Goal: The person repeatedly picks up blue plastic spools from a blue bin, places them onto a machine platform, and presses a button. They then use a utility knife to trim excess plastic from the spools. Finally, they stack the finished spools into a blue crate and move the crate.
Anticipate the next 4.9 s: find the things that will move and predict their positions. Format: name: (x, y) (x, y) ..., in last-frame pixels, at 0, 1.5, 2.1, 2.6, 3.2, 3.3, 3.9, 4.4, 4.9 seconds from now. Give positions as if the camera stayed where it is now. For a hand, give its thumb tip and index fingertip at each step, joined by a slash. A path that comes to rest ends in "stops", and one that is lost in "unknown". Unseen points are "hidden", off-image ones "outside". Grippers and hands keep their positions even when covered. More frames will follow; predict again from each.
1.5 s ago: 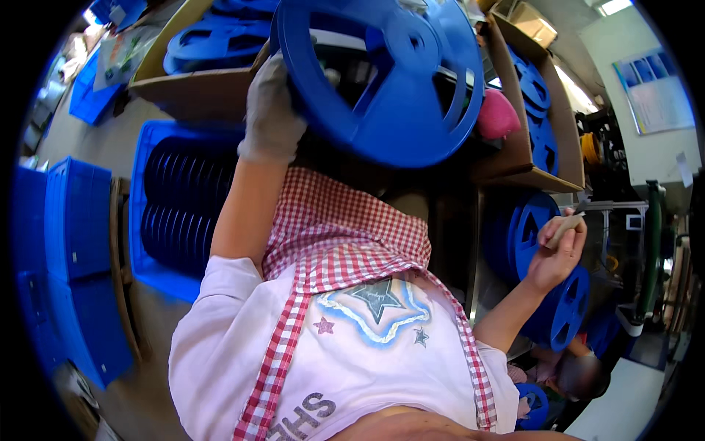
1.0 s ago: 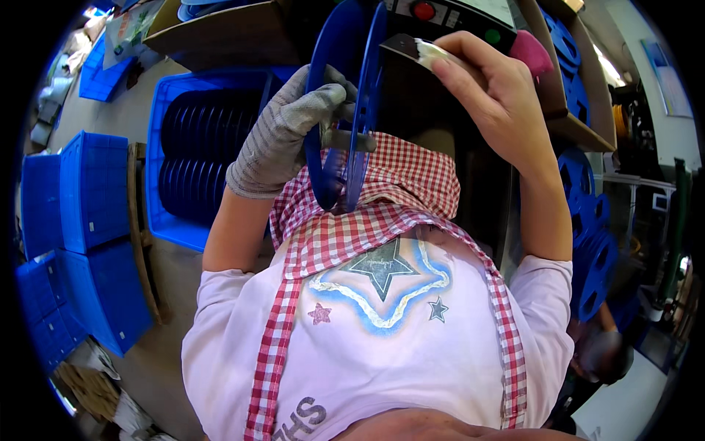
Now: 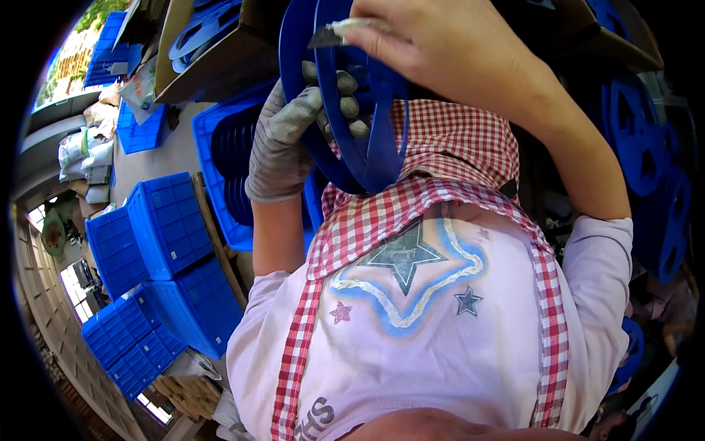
blue plastic spool: (346, 86) (350, 92) (361, 83) (373, 64) (423, 48) (426, 49) (435, 58) (478, 73) (489, 74)
utility knife with taped handle: (347, 31) (323, 44) (346, 23) (511, 62) (435, 3) (442, 4) (444, 16) (505, 47) (549, 51)
left hand: (310, 96)/(334, 71) (293, 81)/(328, 53) (302, 80)/(335, 58) (292, 57)/(330, 46) (387, 8)/(413, 22) (394, 14)/(418, 25) (398, 26)/(422, 31) (452, 38)/(461, 49) (466, 53)/(476, 47)
right hand: (362, 32)/(396, 32) (347, 45)/(365, 26) (362, 30)/(377, 12) (516, 72)/(500, 66) (444, 12)/(465, 13) (450, 12)/(473, 17) (455, 29)/(466, 15) (498, 65)/(515, 61) (544, 68)/(556, 61)

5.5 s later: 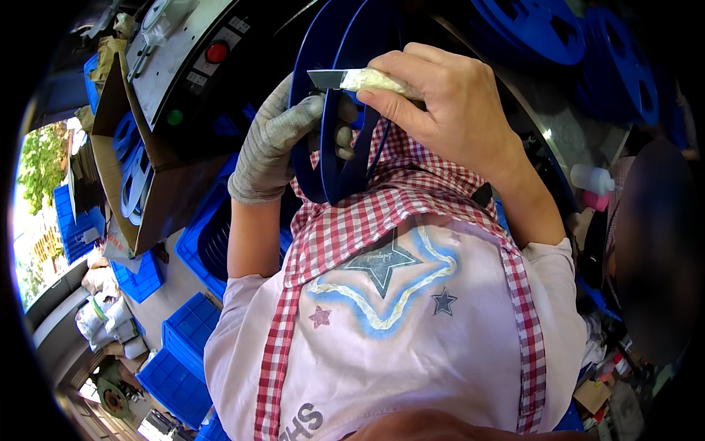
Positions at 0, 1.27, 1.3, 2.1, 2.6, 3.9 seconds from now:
blue plastic spool: (344, 105) (345, 113) (343, 114) (348, 109) (357, 86) (308, 106)
utility knife with taped handle: (358, 79) (347, 86) (343, 86) (427, 53) (460, 44) (489, 151)
left hand: (323, 100)/(339, 83) (306, 104)/(331, 94) (303, 105)/(329, 95) (291, 91)/(326, 87) (273, 72)/(308, 59) (247, 103)/(260, 106)
right hand: (366, 97)/(383, 77) (355, 105)/(368, 76) (352, 108)/(365, 79) outside (451, 57)/(454, 50) (488, 155)/(488, 150)

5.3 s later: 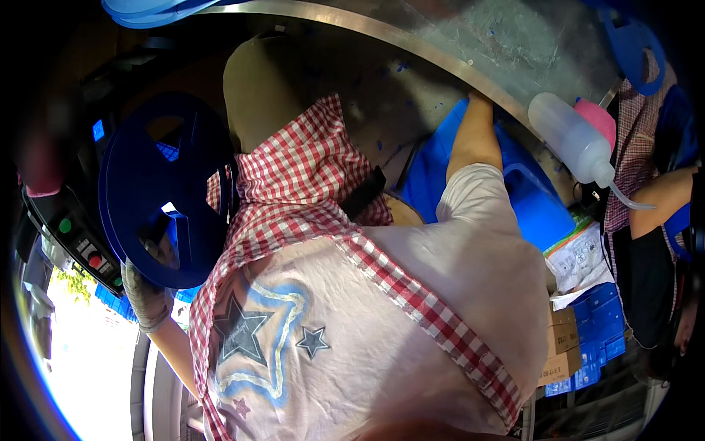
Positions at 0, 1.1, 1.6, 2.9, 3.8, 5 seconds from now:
blue plastic spool: (167, 192) (199, 291) (219, 318) (158, 282) (223, 275) (229, 276)
left hand: (130, 258)/(140, 241) (201, 360)/(193, 351) (232, 365)/(224, 349) (256, 212)/(237, 220) (259, 213)/(247, 220) (267, 212)/(246, 227)
right hand: (482, 64)/(484, 63) (232, 285)/(205, 280) (227, 273)/(210, 286) (143, 286)/(142, 285) (200, 279)/(202, 278) (200, 280)/(202, 280)

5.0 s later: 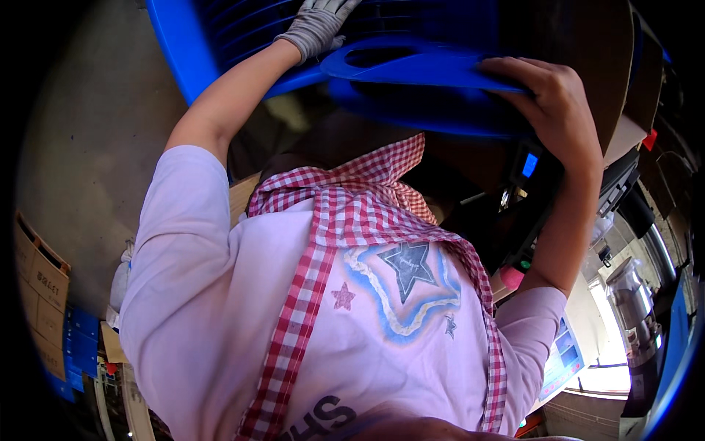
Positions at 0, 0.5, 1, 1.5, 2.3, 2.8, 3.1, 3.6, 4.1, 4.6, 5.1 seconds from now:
blue plastic spool: (427, 83) (369, 55) hidden hidden hidden hidden hidden hidden hidden hidden hidden
blue crate of spools: (308, 28) (308, 28) (330, 5) outside outside outside outside outside outside outside hidden
left hand: (346, 37)/outside (338, 26)/outside (360, 56)/(358, 36) (365, 26)/(363, 16) (293, 106)/(295, 76) (191, 111)/(193, 92) (243, 66)/(236, 60) (225, 54)/(227, 44) (212, 58)/(215, 55) (165, 42)/(142, 47) (131, 29)/(129, 25)
right hand: (496, 84)/(488, 64) (414, 39)/(403, 27) (396, 40)/(418, 20) (454, 52)/(472, 35) (479, 47)/(485, 45) outside outside (446, 44)/(452, 32) outside outside outside

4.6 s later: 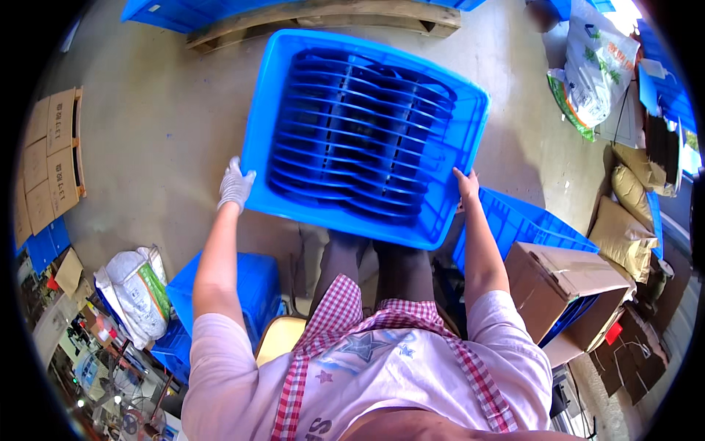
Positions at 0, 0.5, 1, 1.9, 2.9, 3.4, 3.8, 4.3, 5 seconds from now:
blue crate of spools: (363, 138) (362, 140) (399, 288) hidden hidden hidden hidden hidden hidden
left hand: (253, 173)/(236, 159) (233, 163)/(233, 150) (104, 179)/(108, 153) unknown
right hand: (454, 169)/(462, 166) (477, 149)/(473, 151) (591, 136)/(581, 136) (680, 199)/(668, 194) unknown

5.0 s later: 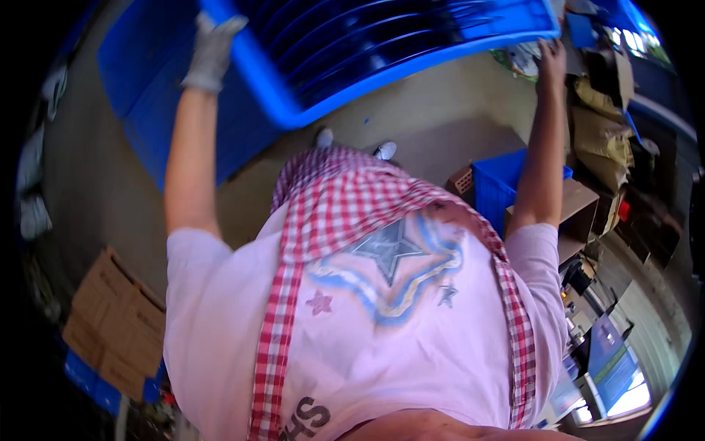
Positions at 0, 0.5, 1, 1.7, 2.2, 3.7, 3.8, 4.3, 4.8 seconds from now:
blue crate of spools: (369, 33) (523, 7) (620, 19) stops
cardboard sheet: hidden (627, 86) (627, 86) (632, 76) (621, 63) (593, 1) outside outside outside
cardboard sheet: hidden hidden hidden (631, 101) (617, 79) (597, 13) outside hidden (572, 23)
left hand: (240, 27)/(225, 12) outside (597, 45)/(602, 41) (611, 43)/(602, 25) (604, 41)/(598, 35) outside outside outside outside
right hand: (540, 38)/(548, 35) (523, 25)/(528, 15) (603, 80)/(600, 78) (617, 92)/(614, 92) (615, 102)/(613, 107) unknown

